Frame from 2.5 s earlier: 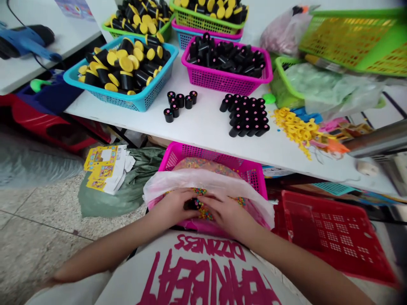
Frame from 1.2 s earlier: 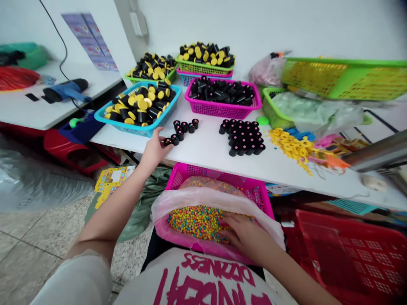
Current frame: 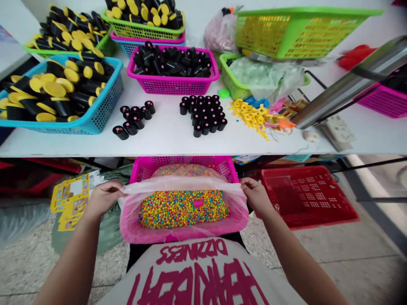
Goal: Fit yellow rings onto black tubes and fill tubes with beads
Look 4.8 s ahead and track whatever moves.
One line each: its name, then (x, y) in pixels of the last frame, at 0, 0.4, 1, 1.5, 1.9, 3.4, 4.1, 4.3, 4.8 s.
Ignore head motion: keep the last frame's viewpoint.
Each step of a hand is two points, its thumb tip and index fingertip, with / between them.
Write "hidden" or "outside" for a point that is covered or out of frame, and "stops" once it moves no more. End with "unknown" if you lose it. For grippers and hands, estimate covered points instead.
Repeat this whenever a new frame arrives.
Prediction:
small pink scoop: (198, 203) (198, 203) (198, 203) (198, 203) hidden hidden (176, 205) (176, 206) hidden
black tube with pink center: hidden hidden hidden hidden hidden (170, 213) (164, 216) (164, 216) (122, 156)
left hand: (127, 193)/(120, 192) (139, 179)/(132, 182) (156, 191)/(160, 179) (165, 180)/(167, 174) (191, 141)/(191, 131) (172, 219)/(175, 206) (174, 218)/(176, 207) (173, 217)/(176, 206) (130, 163)/(120, 147)
right hand: (238, 184)/(240, 185) (233, 175)/(235, 179) (232, 179)/(232, 178) (235, 172)/(236, 171) (197, 208)/(192, 207) (185, 210)/(177, 208) (175, 216)/(168, 212) (173, 217)/(167, 213) (209, 198)/(202, 202)

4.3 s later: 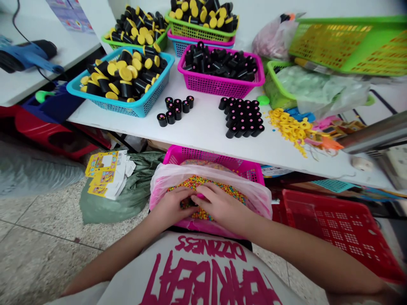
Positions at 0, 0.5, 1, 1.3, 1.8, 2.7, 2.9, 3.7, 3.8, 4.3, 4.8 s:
black tube with pink center: (188, 202) (165, 139) (166, 118) (166, 118) (166, 118) (166, 118) (166, 118) hidden hidden hidden hidden
black tube with pink center: (223, 103) (223, 103) (223, 103) (226, 100) (210, 136) (191, 196) (191, 195) (155, 117) (166, 116) (170, 116) (170, 116)
black tube with pink center: hidden hidden hidden hidden hidden hidden hidden hidden hidden (233, 128) (201, 192)
left hand: (196, 206)/(200, 196) (171, 147)/(164, 131) (173, 127)/(168, 110) (222, 109)/(226, 92) (213, 142)/(213, 130) (197, 202)/(201, 190) (196, 200)/(201, 188) (168, 123)/(157, 109) (172, 126)/(160, 111) (239, 133)/(233, 124) (203, 197)/(203, 191)
right hand: (199, 204)/(192, 200) (229, 199)/(221, 202) (211, 199)/(203, 198) (207, 202)/(199, 201) (209, 202)/(201, 196) (205, 202)/(199, 196) (204, 202)/(198, 195) (213, 194)/(203, 194) (211, 196)/(203, 197) (210, 201)/(204, 200) (211, 199)/(202, 197)

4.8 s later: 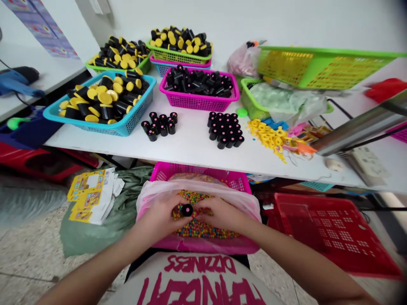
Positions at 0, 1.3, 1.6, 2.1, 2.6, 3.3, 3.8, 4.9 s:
black tube with pink center: (186, 210) (150, 139) stops
black tube with pink center: hidden hidden hidden (212, 139) (180, 215) (181, 215) (152, 166) hidden
left hand: (189, 216)/(188, 209) (156, 141)/(148, 137) (173, 142)/(164, 131) (215, 144)/(213, 127) (182, 220)/(185, 208) (184, 221)/(187, 209) (156, 171)/(153, 161) (213, 131)/(212, 123)
right hand: (198, 217)/(189, 214) (198, 215)/(193, 216) (195, 221)/(191, 218) (197, 218)/(185, 213) (192, 214)/(183, 210) (198, 216)/(183, 210) (214, 214)/(204, 216) (197, 219)/(190, 216)

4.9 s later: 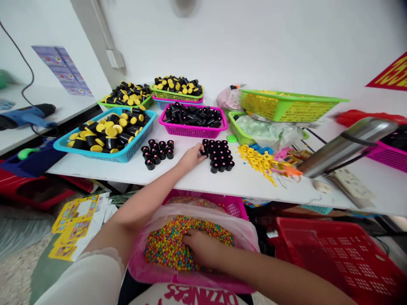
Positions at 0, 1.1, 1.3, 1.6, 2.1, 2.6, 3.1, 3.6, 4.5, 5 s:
small pink scoop: hidden (176, 241) (184, 231) hidden hidden hidden hidden (182, 230) hidden hidden
black tube with pink center: (203, 152) (169, 251) (172, 248) (144, 186) (146, 164) (146, 164) (146, 164) (146, 164) hidden hidden
black tube with pink center: hidden hidden hidden hidden hidden (206, 144) (174, 217) (172, 238) (137, 171) (144, 164)
left hand: (206, 157)/(205, 150) (169, 260)/(178, 243) (170, 257)/(178, 238) (147, 193)/(136, 172) (150, 168)/(142, 163) (207, 148)/(203, 145) (174, 223)/(177, 213) (176, 244)/(177, 234) (143, 175)/(135, 162) (175, 158)/(176, 151)
right hand: (192, 251)/(185, 247) (177, 256)/(165, 246) (188, 243)/(171, 237) (207, 241)/(196, 243) (185, 248)/(180, 246) (184, 249)/(171, 245) (184, 244)/(177, 237) (179, 242)/(169, 233) (192, 246)/(184, 244) (184, 247)/(180, 246)

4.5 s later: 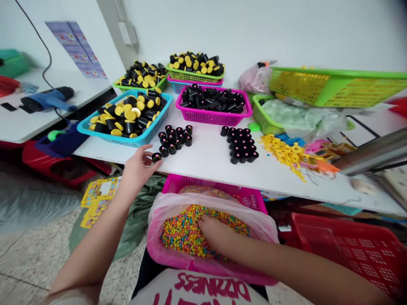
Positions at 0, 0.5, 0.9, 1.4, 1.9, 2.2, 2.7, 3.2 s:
black tube with pink center: (156, 158) (161, 151) (161, 151) (161, 151) (161, 151) (161, 151) (161, 151) hidden
black tube with pink center: (225, 130) (225, 130) (224, 132) (186, 215) (193, 236) (192, 238) (153, 162) (177, 149)
left hand: (163, 161)/(154, 148) (196, 146)/(196, 138) (225, 132)/(227, 127) (189, 222)/(193, 209) (198, 243)/(200, 232) (198, 244)/(200, 234) (159, 166)/(140, 146) (188, 157)/(182, 148)
right hand: (209, 232)/(200, 230) (201, 233)/(197, 232) (203, 231)/(195, 230) (205, 231)/(197, 225) (202, 237)/(194, 233) (197, 238)/(193, 236) (226, 234)/(216, 234) (205, 238)/(200, 234)

